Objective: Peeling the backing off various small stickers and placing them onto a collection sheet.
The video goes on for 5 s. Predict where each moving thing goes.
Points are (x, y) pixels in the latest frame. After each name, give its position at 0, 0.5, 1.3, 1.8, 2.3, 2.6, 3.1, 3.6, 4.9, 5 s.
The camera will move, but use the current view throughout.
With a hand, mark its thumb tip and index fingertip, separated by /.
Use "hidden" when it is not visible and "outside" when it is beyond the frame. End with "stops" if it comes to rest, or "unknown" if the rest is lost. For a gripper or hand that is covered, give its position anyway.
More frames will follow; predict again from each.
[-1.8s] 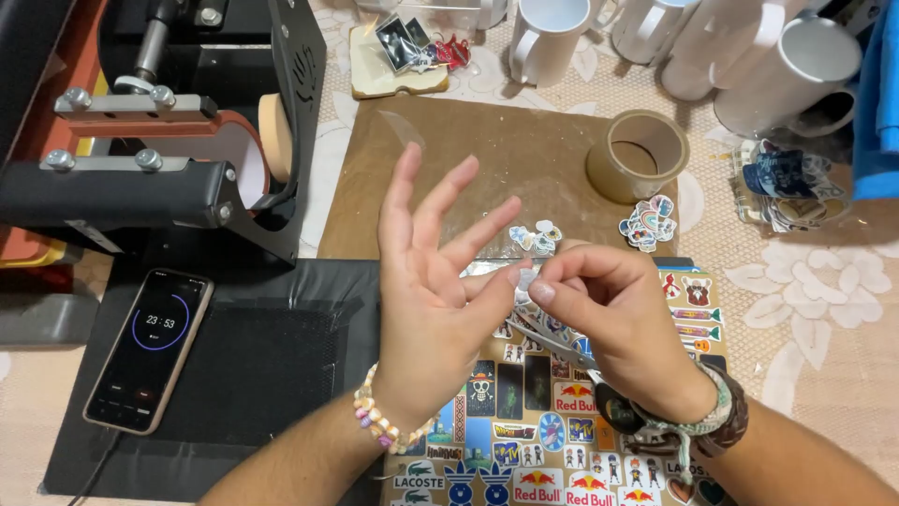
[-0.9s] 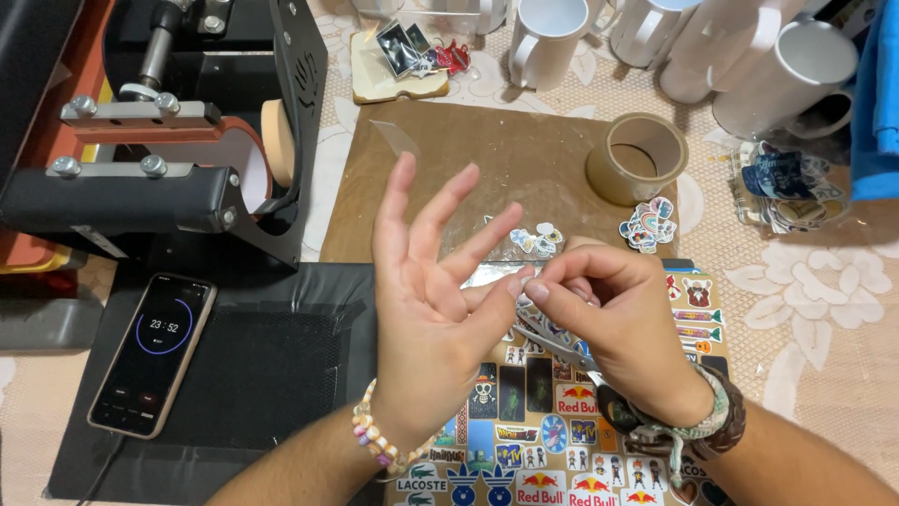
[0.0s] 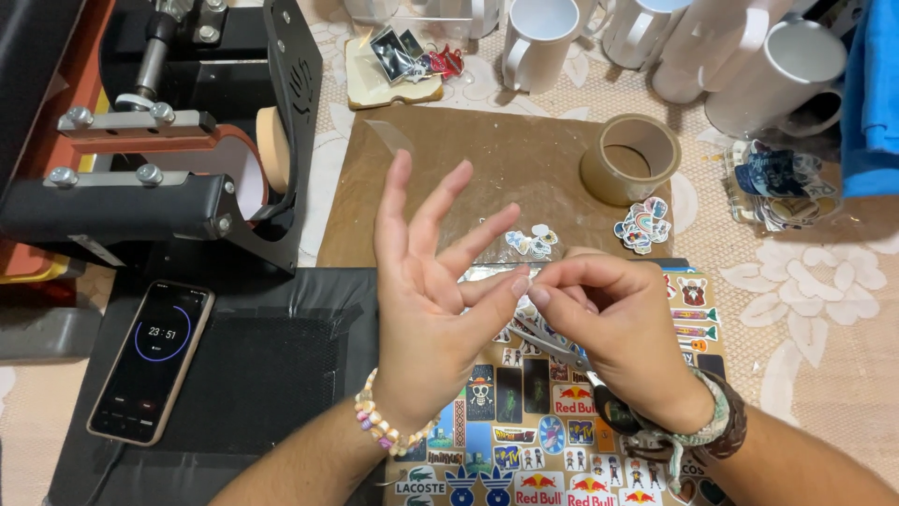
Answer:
small white-backed sticker: (528, 284) (596, 244) (653, 210) hidden hidden hidden hidden hidden hidden hidden
small white-backed sticker: hidden (520, 241) (520, 241) (520, 241) (520, 241) (520, 241) (520, 241) hidden (564, 271) (564, 272)
strip of clear tape: (389, 136) (423, 138) (467, 159) (472, 154) (498, 250) (499, 248) hidden hidden (470, 147) (467, 145)
left hand: (523, 281)/(402, 160) (496, 272)/(429, 165) (518, 281)/(469, 187) (536, 295)/(473, 186) (543, 301)/(496, 288) (540, 301)/(498, 285) (509, 255)/(513, 172) (484, 246)/(564, 204) (566, 284)/(471, 175) (564, 285)/(469, 174)
right hand: (533, 290)/(531, 296) (674, 318)/(643, 314) (658, 244)/(660, 235) (580, 284)/(594, 275) (574, 327)/(578, 304) (567, 315)/(581, 304) (603, 269)/(617, 277) (620, 282)/(626, 290) (565, 273)/(574, 280) (565, 273)/(581, 285)

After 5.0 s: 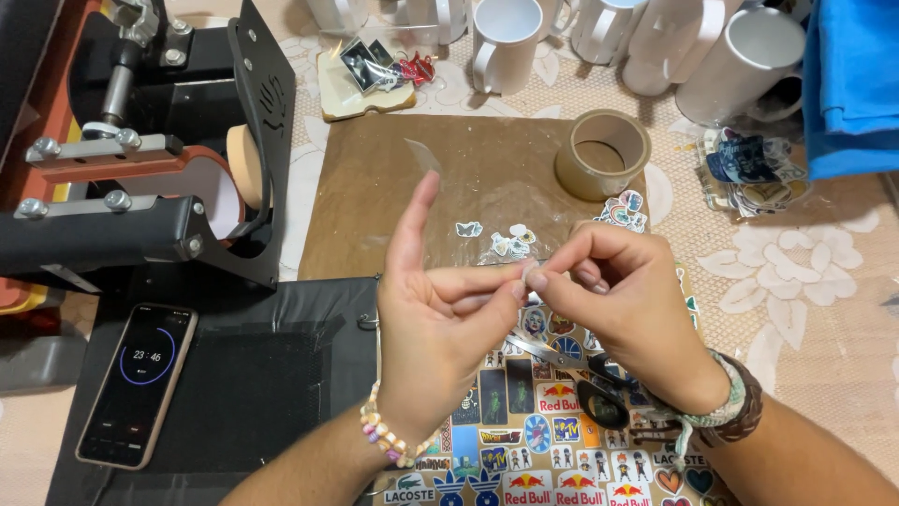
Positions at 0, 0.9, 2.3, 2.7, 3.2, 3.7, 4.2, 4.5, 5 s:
black-handled scissors: (560, 361) (560, 361) (593, 413) (577, 370) (577, 370) (602, 351) (597, 340) (590, 340) (563, 382)
small white-backed sticker: (530, 274) (628, 206) hidden hidden hidden hidden hidden hidden hidden
strip of clear tape: (423, 156) hidden hidden hidden hidden hidden (448, 149) (446, 144) (415, 158)
left hand: (525, 287)/(430, 184) (512, 269)/(502, 221) (502, 281)/(514, 271) (511, 299)/(519, 290) (518, 299)/(523, 289) (486, 271)/(474, 214) (500, 287)/(458, 168) (503, 281)/(447, 161) (497, 286)/(429, 176)
right hand: (532, 275)/(548, 286) (627, 202)/(633, 213) (556, 464)/(575, 401) (534, 437)/(560, 399) (530, 424)/(557, 396) (585, 381)/(602, 358) (647, 343)/(627, 324) (597, 366)/(605, 336) (524, 441)/(550, 404)

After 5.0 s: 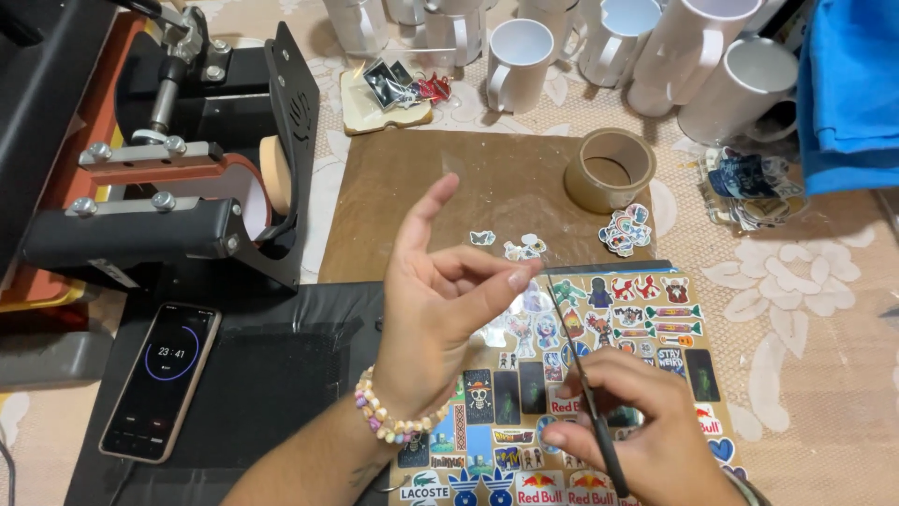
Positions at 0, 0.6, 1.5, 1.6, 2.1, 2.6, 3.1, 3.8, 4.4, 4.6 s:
black-handled scissors: (582, 377) (577, 371) (608, 359) (608, 359) (597, 356) (587, 347) (573, 347) stops
strip of clear tape: (449, 163) (452, 169) (437, 132) (437, 131) (434, 129) (405, 115) (399, 127) (390, 144) stops
left hand: (524, 281)/(458, 182) (521, 281)/(463, 189) (521, 284)/(437, 149) (520, 281)/(437, 148) (518, 284)/(433, 146) (509, 271)/(402, 129) (506, 276)/(428, 135) (498, 266)/(423, 150) (497, 259)/(413, 151) (501, 261)/(413, 153)
right hand: (543, 435)/(567, 401) (531, 427)/(561, 406) (599, 373)/(617, 357) (618, 376)/(621, 356) (604, 376)/(613, 346) (626, 400)/(603, 340) (544, 252)/(540, 244) (520, 270)/(524, 267) (526, 267)/(525, 260) (524, 257)/(523, 266)

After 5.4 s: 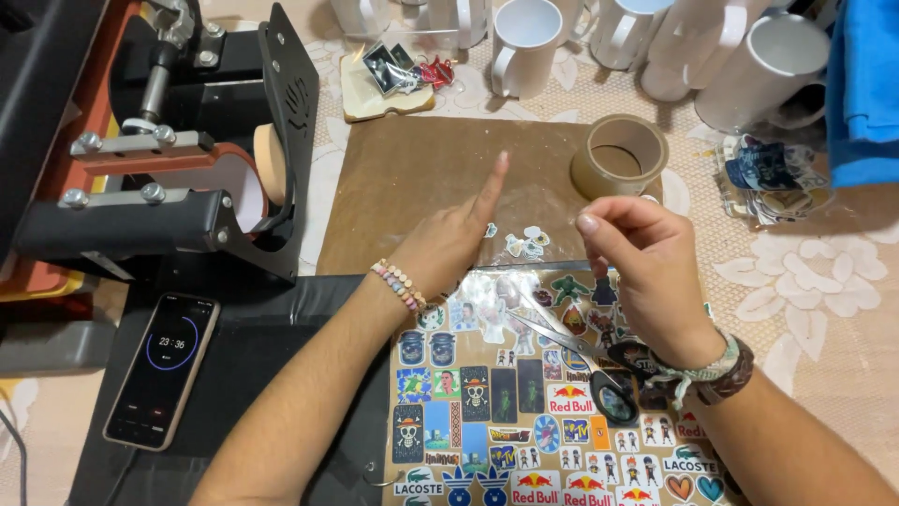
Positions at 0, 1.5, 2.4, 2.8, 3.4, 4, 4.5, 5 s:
small butterfly sticker: (489, 231) (545, 246) (551, 251) (562, 256) (639, 218) hidden hidden hidden
strip of clear tape: hidden (438, 153) (439, 152) (457, 149) (486, 158) (432, 214) hidden hidden
left hand: (467, 236)/(502, 161) (532, 259)/(438, 170) (537, 260)/(443, 167) (544, 264)/(460, 162) (549, 275)/(486, 173) (552, 304)/(429, 246) (560, 337)/(543, 324) (529, 256)/(372, 154)
right hand: (581, 218)/(582, 218) (546, 247)/(546, 253) (565, 245)/(552, 242) (612, 246)/(615, 241) (653, 217)/(655, 221) (580, 313)/(595, 303) (584, 326)/(598, 316) (589, 318)/(605, 311)

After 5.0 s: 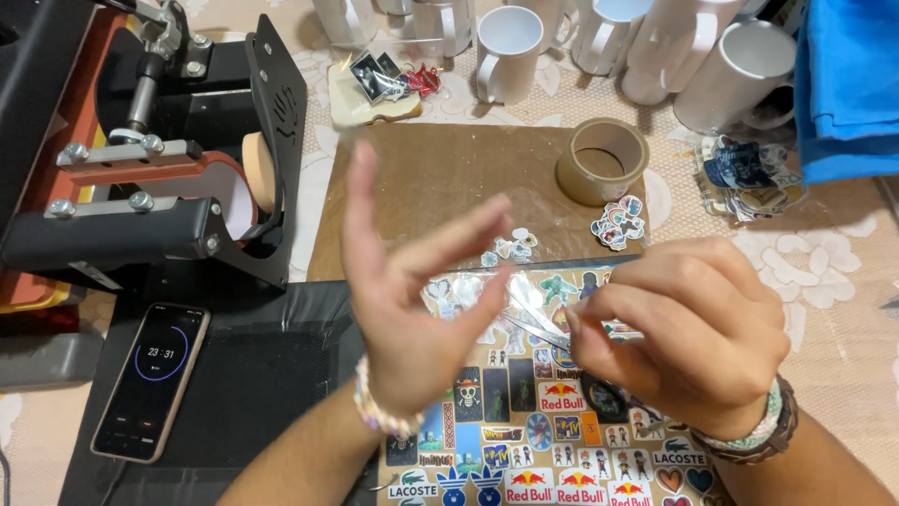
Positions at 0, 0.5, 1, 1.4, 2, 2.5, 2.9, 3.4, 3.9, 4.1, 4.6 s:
small round bluish sticker: (489, 259) (489, 259) (508, 255) (525, 251) (523, 244) (522, 247) (525, 253) (524, 255) (522, 252) (627, 198) (621, 211)
left hand: (516, 255)/(359, 158) (475, 262)/(499, 176) (479, 252)/(507, 169) (519, 265)/(462, 234) (521, 245)/(446, 164) (514, 248)/(444, 175) (515, 256)/(440, 173) (519, 265)/(433, 174) (516, 251)/(450, 174) (514, 251)/(491, 205) (524, 267)/(530, 246)
right hand: (574, 313)/(590, 305) (602, 294)/(617, 297) (593, 296)/(608, 303) (547, 249)/(574, 218) (536, 254)/(577, 217) (529, 258)/(534, 266) (531, 258)/(537, 267) (529, 256)/(546, 259) (527, 254)/(534, 253) (631, 198)/(641, 202) (619, 226)/(621, 218)

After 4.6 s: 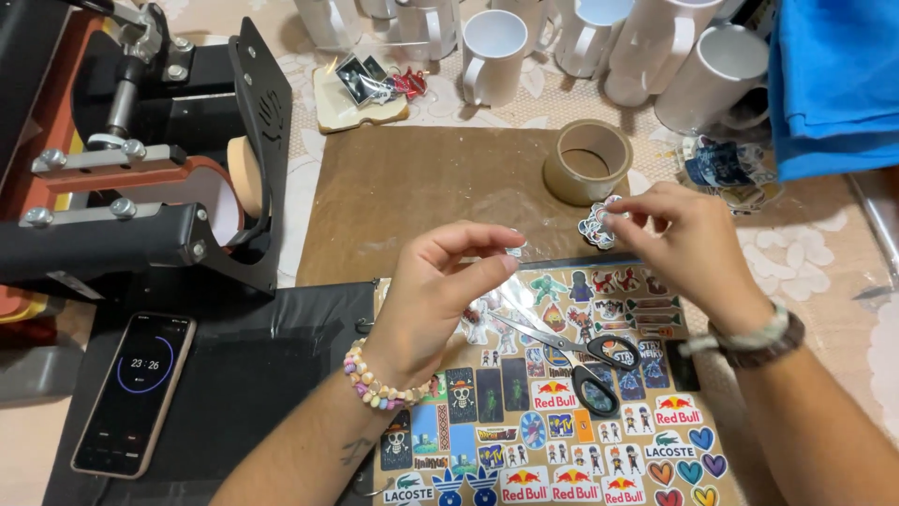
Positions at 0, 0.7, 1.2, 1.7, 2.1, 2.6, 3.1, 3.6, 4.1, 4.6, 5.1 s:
black-handled scissors: (559, 343) (559, 343) (559, 343) (559, 343) (559, 343) (593, 345) (562, 354) (564, 351) (562, 348) (565, 348) (600, 328)
left hand: (515, 264)/(521, 243) (519, 264)/(525, 243) (498, 240)/(507, 232) (519, 257)/(509, 255) (496, 239)/(493, 241) (498, 258)/(497, 246) (507, 278)/(522, 261) (500, 282)/(510, 271) (508, 282)/(524, 269) (514, 286)/(529, 273) (495, 265)/(428, 143)
right hand: (606, 222)/(607, 215) (549, 246)/(553, 251) (567, 265)/(568, 262) (573, 284)/(556, 254) (597, 384)/(579, 337) (605, 397)/(595, 350) (528, 433)/(544, 377) (525, 428)/(546, 378) (519, 419)/(541, 379) (522, 409)/(542, 376) (613, 351)/(613, 325)

